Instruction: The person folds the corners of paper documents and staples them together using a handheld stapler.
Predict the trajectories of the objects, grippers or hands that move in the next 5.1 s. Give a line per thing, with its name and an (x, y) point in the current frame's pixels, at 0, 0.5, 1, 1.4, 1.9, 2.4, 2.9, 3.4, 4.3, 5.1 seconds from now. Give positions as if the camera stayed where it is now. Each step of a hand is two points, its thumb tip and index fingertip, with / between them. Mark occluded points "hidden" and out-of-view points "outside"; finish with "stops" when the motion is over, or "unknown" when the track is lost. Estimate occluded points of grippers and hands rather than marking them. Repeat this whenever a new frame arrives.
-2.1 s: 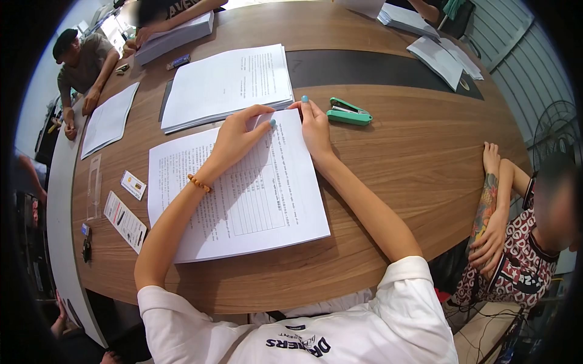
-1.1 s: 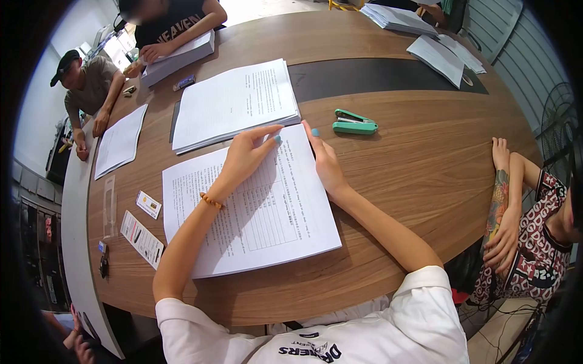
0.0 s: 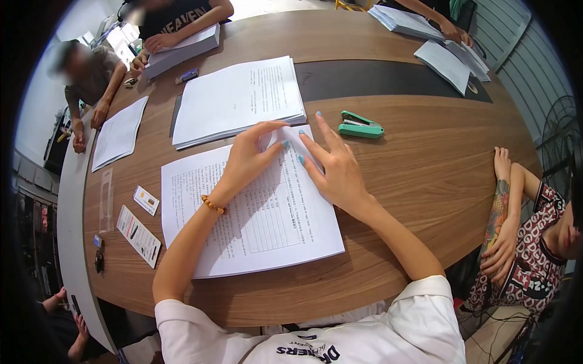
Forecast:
green stapler: (361, 126) (361, 126) (361, 126) (361, 126) (361, 126) (361, 126) (361, 126) (361, 126) (361, 126) (334, 123)
left hand: (280, 146)/(286, 128) (279, 147)/(283, 132) (275, 149)/(280, 145) (275, 146)/(280, 141) (276, 150)/(284, 144) (275, 151)/(283, 143) (274, 150)/(283, 141) (276, 150)/(285, 133) (278, 147)/(289, 123) (277, 147)/(288, 122)
right hand: (306, 162)/(308, 135) (306, 163)/(306, 136) (307, 163)/(310, 133) (306, 163)/(303, 138) (306, 163)/(308, 134) (305, 164)/(309, 133) (303, 163)/(309, 131) (305, 159)/(309, 129) (314, 137)/(313, 118) (331, 135)/(330, 123)

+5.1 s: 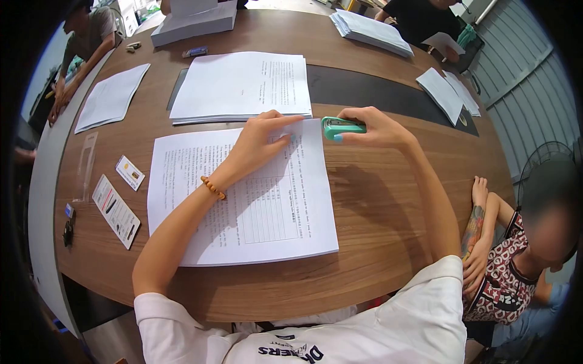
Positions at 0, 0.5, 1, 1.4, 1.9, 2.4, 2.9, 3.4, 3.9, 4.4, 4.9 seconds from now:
green stapler: (344, 128) (340, 126) (336, 129) (335, 128) (332, 127) (370, 132) (371, 136) (371, 136) (372, 136) (371, 136) (379, 138)
printed paper document: (241, 195) (239, 194) (238, 194) (238, 193) (240, 194) (242, 193) (231, 79) (252, 78) (251, 79) (254, 83) (254, 83)
left hand: (286, 140)/(302, 117) (287, 140)/(302, 119) (288, 140)/(301, 121) (288, 140)/(301, 121) (287, 139)/(302, 121) (285, 134)/(294, 110) (212, 24)/(214, 21) (244, 101)/(256, 96) (248, 107)/(259, 104) (283, 138)/(286, 126) (282, 148)/(290, 123)
right hand: (340, 139)/(338, 127) (332, 141)/(334, 130) (329, 145)/(329, 131) (330, 139)/(330, 129) (326, 139)/(334, 129) (363, 141)/(367, 127) (365, 143)/(372, 125) (365, 143)/(373, 125) (366, 142)/(373, 125) (353, 145)/(363, 122) (308, 163)/(319, 134)

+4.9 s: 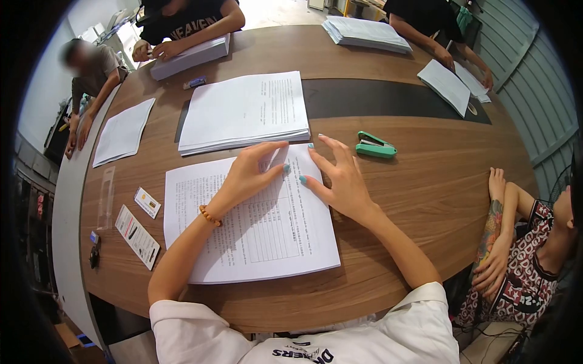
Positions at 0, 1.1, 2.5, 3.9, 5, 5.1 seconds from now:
left hand: (280, 170)/(285, 145) (281, 169)/(285, 145) (279, 172)/(286, 158) stops

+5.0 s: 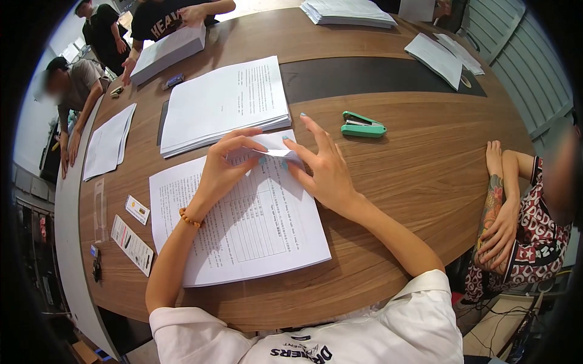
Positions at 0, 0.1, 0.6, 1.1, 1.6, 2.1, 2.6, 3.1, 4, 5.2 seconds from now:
green stapler: (363, 126) (363, 126) (363, 126) (363, 126) (363, 126) (363, 126) (363, 126) (359, 122) (315, 127) (309, 127)
printed paper document: (238, 212) (239, 214) (240, 235) (243, 244) (244, 242) (242, 237) (230, 234) (198, 230) (183, 224) (186, 224)
left hand: (257, 163)/(264, 151) (257, 163)/(263, 151) (261, 159)/(266, 129) (259, 155)/(268, 130) (259, 154)/(269, 128) (257, 154)/(269, 129) (267, 137)/(268, 131) stops
right hand: (292, 168)/(290, 142) (291, 167)/(291, 140) (297, 144)/(292, 132) (298, 138)/(290, 131) (296, 144)/(293, 126) (292, 132)/(290, 130) (291, 131)/(290, 129) (353, 136)/(354, 117) (312, 146)/(309, 129) (303, 139)/(314, 128)

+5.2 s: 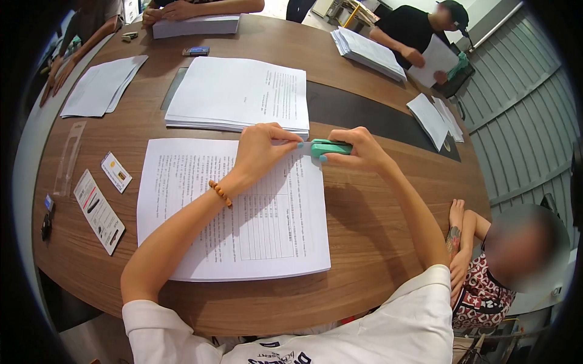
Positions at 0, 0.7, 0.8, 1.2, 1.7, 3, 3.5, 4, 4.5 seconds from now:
green stapler: (332, 149) (379, 158) (378, 157) (380, 157) (380, 157) (378, 159) (376, 159) stops
printed paper document: (233, 209) (241, 205) (242, 203) (300, 13) (258, 88) (260, 96) stops
left hand: (295, 146)/(298, 140) (269, 149)/(272, 140) (241, 147)/(242, 141) (280, 9)/(289, 5) (248, 115)/(252, 116) (281, 134)/(306, 124) (469, 291)/(480, 295) (465, 311)/(470, 359) (471, 305)/(472, 355)
right hand: (325, 158)/(334, 151) (377, 155)/(373, 156) (378, 155)/(372, 155) (379, 156)/(374, 157) (377, 157)/(373, 157) (372, 159)/(371, 157) (369, 159)/(369, 156) stops

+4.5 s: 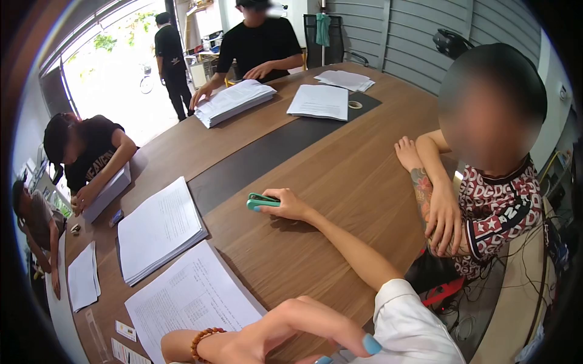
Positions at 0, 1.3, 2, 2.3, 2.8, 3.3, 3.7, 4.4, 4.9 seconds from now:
left hand: (324, 358)/outside (307, 358)/outside outside (327, 332)/(333, 338) (223, 270)/(246, 234) (253, 274)/(282, 241) (165, 249)/(165, 242) (197, 257)/(194, 244) (196, 258)/(195, 244)
right hand: (259, 209)/(263, 204) (258, 209)/(262, 204) (258, 210)/(262, 205) (257, 210)/(260, 203) (257, 210)/(263, 203) (258, 208)/(263, 196) (259, 209)/(264, 188) (218, 241)/(208, 238) (214, 240)/(209, 233)

